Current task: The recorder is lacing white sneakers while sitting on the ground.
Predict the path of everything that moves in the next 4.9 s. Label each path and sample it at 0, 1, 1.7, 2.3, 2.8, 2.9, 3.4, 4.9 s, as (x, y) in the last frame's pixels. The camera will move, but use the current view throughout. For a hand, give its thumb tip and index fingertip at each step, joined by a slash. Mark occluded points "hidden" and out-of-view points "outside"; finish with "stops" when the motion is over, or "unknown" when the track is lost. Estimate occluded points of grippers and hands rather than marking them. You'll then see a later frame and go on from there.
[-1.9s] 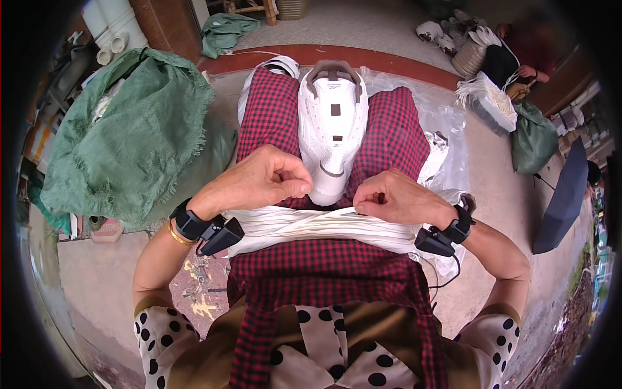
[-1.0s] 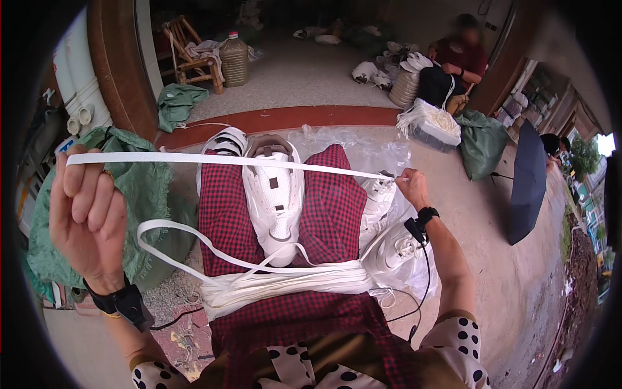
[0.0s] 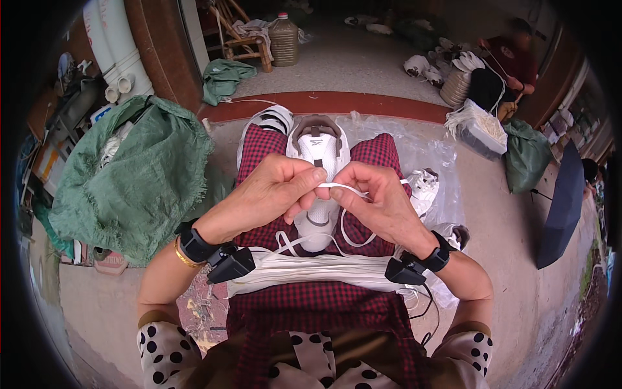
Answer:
flat white shoelace: (342, 188) (349, 227) (347, 189) (352, 187) (358, 182) (359, 180) (342, 231) (344, 233)
left hand: (325, 174)/(321, 199) (306, 198)/(310, 191) (313, 190)/(318, 188) (320, 186)/(321, 187) (333, 185)/(334, 165) (331, 187)/(335, 163) (331, 188)/(334, 167) (307, 179)/(320, 178)
right hand: (332, 191)/(337, 195) (323, 195)/(313, 198) (328, 192)/(331, 184) (332, 190)/(336, 179) (343, 180)/(348, 175) (345, 176)/(348, 171) (342, 174)/(344, 185) (335, 184)/(327, 194)

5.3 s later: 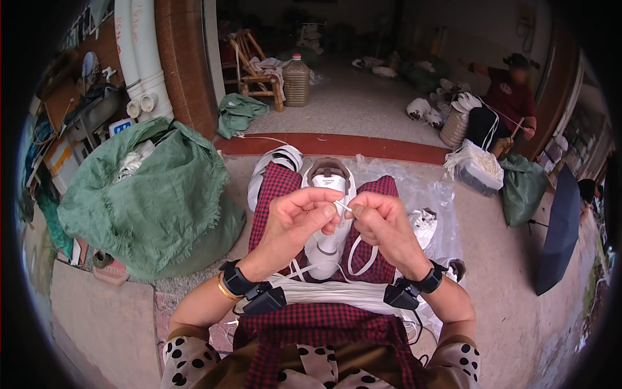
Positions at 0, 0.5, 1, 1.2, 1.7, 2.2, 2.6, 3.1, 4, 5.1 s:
flat white shoelace: (354, 253) (354, 255) (354, 251) (353, 249) (348, 254) (350, 249) (354, 243) (350, 216) (390, 220) (377, 156)
left hand: (330, 208)/(341, 203) (333, 211)/(337, 206) (342, 213)/(344, 205) (341, 210)/(345, 206) (335, 202)/(338, 201) (323, 192)/(332, 197) (328, 203)/(333, 197) (330, 218)/(328, 211) (202, 234)/(201, 233) (135, 186)/(143, 176)
right hand: (355, 210)/(347, 220) (350, 212)/(344, 226) (353, 207)/(349, 222) (353, 206)/(352, 219) (349, 204)/(344, 216) (346, 200)/(337, 206) (350, 197)/(344, 200) (342, 212)/(343, 210) (318, 218)/(318, 222) (540, 161)/(538, 163)

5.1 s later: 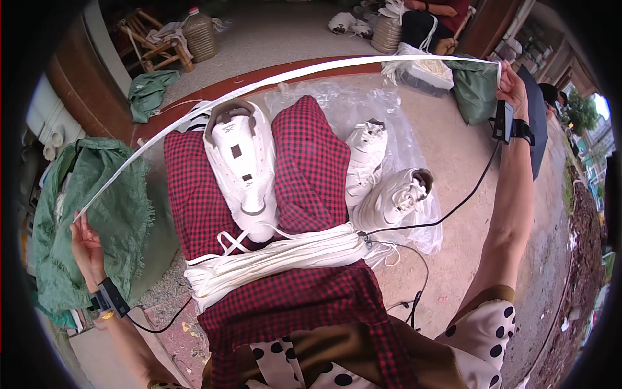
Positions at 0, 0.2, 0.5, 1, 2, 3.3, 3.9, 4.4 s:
flat white shoelace: (277, 78) (310, 131) (272, 139) (298, 144) (427, 176) hidden hidden hidden
flat white shoelace: hidden hidden hidden hidden hidden (264, 250) (250, 227) (238, 238)
left hand: (72, 227)/(75, 213) (82, 192)/(89, 180) (157, 65)/(198, 76) (188, 97)/(217, 102) (196, 190)/(208, 196) (249, 252)/(250, 249) (218, 221)/(225, 249) (134, 272)/(152, 277)
right hand: (499, 60)/(498, 61) (476, 69)/(472, 61) (374, 31)/(330, 25) (323, 62)/(302, 78) (455, 112)/(444, 112) (281, 243)/(284, 238) (285, 213)/(287, 211) (339, 197)/(339, 202)

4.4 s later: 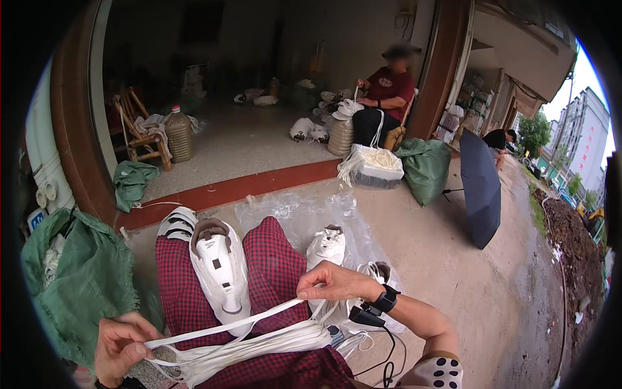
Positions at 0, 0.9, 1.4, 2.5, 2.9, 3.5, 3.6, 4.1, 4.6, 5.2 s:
flat white shoelace: (224, 328) (211, 280) (228, 243) (242, 317) (241, 323) (246, 282) (248, 278) (260, 266) (256, 272) (252, 271)
left hand: (144, 342)/(154, 351) (101, 289)/(106, 309) (68, 264)/(72, 280) (225, 318)/(222, 331) (221, 322)/(218, 330) (211, 282)/(213, 287) (205, 278)/(207, 284) (220, 286)/(226, 272) (216, 293)/(226, 281) (217, 292)/(227, 280)
right hand: (300, 296)/(301, 300) (334, 242)/(352, 262) (387, 201)/(390, 211) (259, 312)/(264, 314) (227, 312)/(220, 316) (233, 290)/(235, 289) (238, 284)/(239, 280) (246, 274)/(246, 271) (244, 279)/(244, 276) (244, 278)/(245, 275)

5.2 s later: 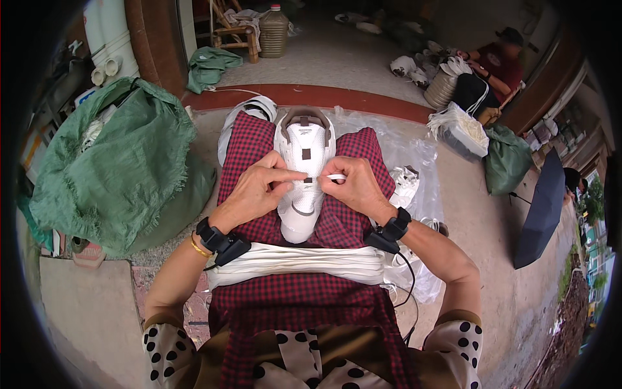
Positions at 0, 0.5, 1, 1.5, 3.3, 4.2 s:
flat white shoelace: (335, 177) (333, 178) (334, 177) (303, 179) (315, 182) (306, 179)
left hand: (287, 187)/(305, 177) (288, 189)/(304, 179) (292, 184)/(308, 175) (287, 185)/(299, 177) (283, 186)/(276, 183) (265, 183)/(273, 169)
right hand: (323, 181)/(325, 179) (322, 180)/(326, 178) (322, 180)/(325, 178) (314, 179)/(314, 177) (343, 187)/(347, 181) (340, 186)/(334, 169)

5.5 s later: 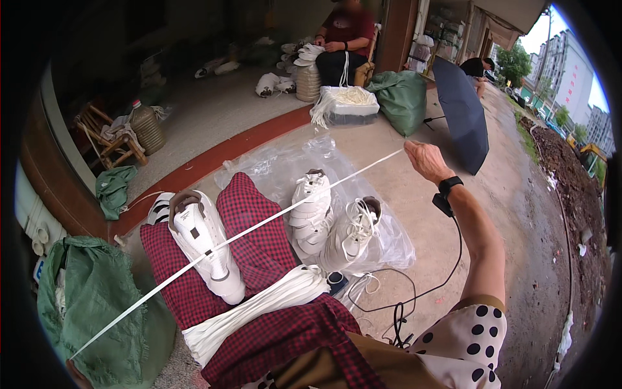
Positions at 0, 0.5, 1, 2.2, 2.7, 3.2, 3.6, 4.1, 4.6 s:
right hand: (408, 152)/(412, 151) (427, 161)/(423, 161) (420, 174)/(413, 172) (232, 235)/(230, 232) (226, 237)/(228, 234) (221, 238)/(226, 235) (231, 242)/(230, 236) (231, 243)/(215, 241) (232, 248)/(226, 239)

